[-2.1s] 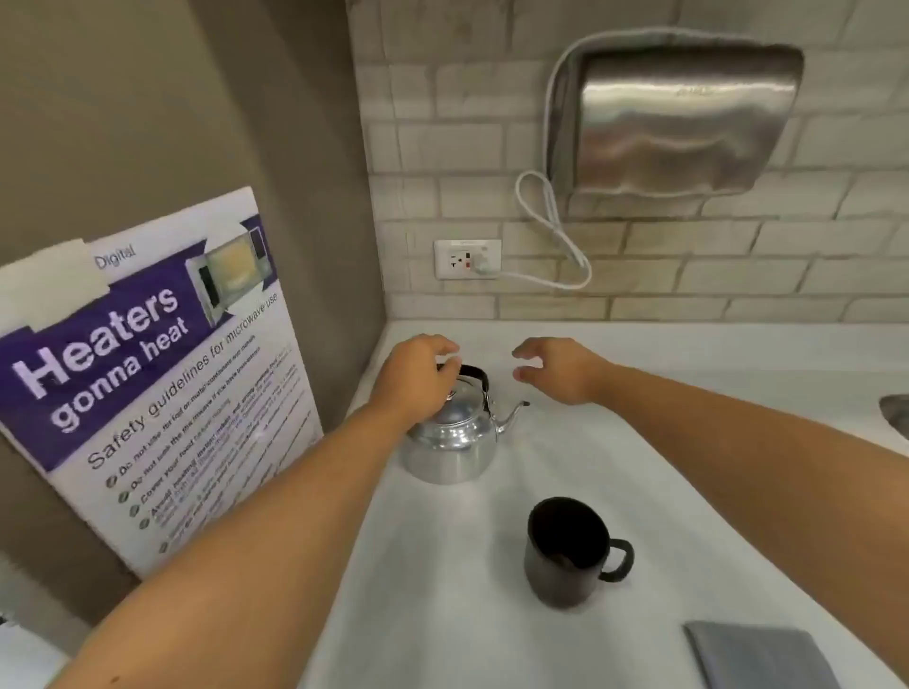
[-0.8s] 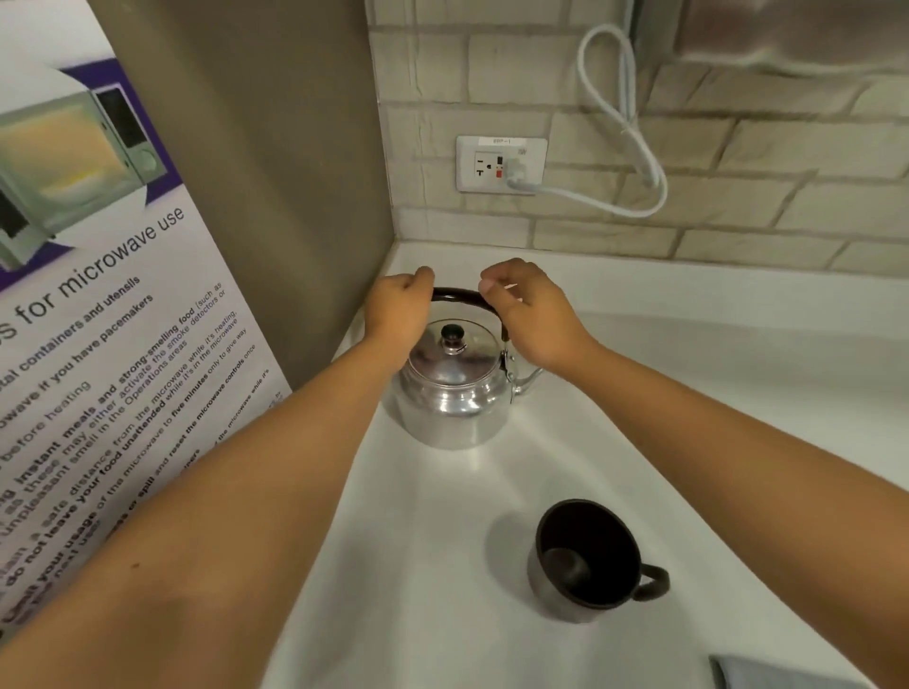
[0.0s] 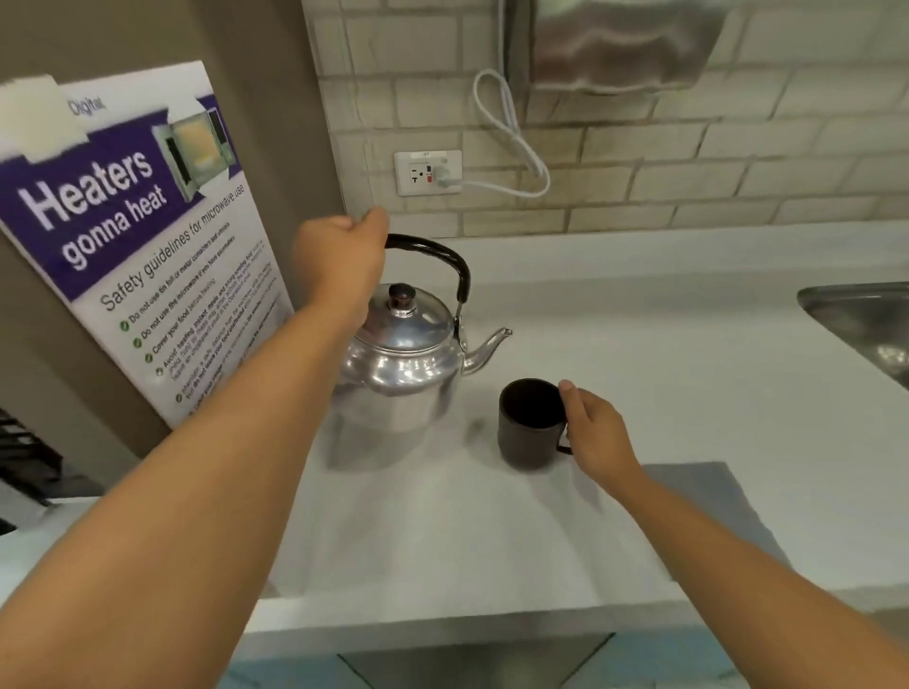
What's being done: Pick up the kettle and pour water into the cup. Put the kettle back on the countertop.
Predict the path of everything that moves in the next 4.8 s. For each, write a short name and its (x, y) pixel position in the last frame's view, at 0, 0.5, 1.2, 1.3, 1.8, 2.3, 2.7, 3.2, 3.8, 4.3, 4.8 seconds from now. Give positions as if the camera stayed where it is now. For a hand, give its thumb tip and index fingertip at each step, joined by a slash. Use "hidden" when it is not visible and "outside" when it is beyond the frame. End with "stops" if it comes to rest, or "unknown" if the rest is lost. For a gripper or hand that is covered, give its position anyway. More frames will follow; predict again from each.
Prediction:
silver kettle with black handle: (402, 355) (412, 392) (441, 374) (439, 372) (434, 366) (432, 360) (440, 366) (445, 383) (423, 364) (423, 329) (419, 310)
left hand: (378, 220)/(358, 255) (419, 257)/(405, 286) (469, 249)/(461, 273) (469, 245)/(461, 268) (475, 235)/(465, 258) (470, 230)/(463, 252) (479, 237)/(468, 260) (448, 255)/(428, 279) (394, 232)/(381, 248) (390, 241)/(389, 256) (388, 247)/(386, 261)
right hand: (567, 380)/(575, 428) (575, 381)/(591, 419) (578, 383)/(597, 423) (579, 383)/(597, 424) (581, 384)/(599, 425) (582, 383)/(594, 427) (582, 384)/(598, 427) (582, 384)/(594, 426) (587, 345)/(600, 388) (434, 258)/(438, 253) (426, 254)/(428, 257)

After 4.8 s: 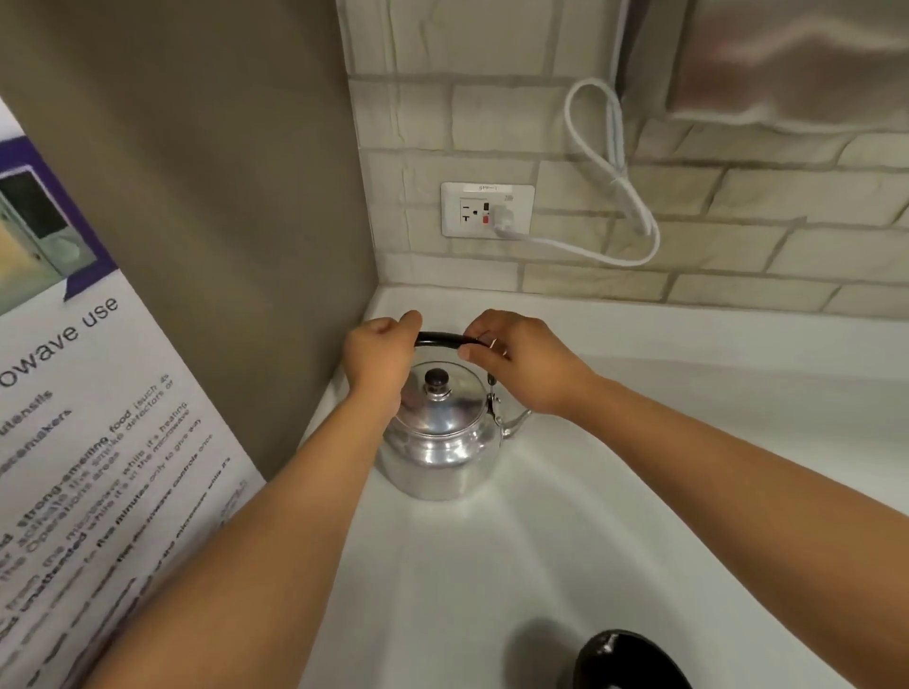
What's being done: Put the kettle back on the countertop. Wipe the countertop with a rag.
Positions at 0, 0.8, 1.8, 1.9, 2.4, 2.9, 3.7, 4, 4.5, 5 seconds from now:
gray folded rag: outside outside outside outside outside (792, 649) outside (468, 572) (490, 630) outside
left hand: (412, 322)/(406, 342) (400, 346)/(416, 332) (399, 324)/(414, 323) (411, 328)/(414, 314) outside/(441, 617) outside/(440, 638) outside/(406, 639) outside/(387, 637) outside/(386, 629) outside/(419, 636)
right hand: (462, 347)/(465, 346) (475, 360)/(461, 340) (487, 354)/(489, 324) (504, 375)/(500, 348) outside (808, 686)/(802, 647) outside (415, 605)/(449, 543) outside/(443, 617) outside

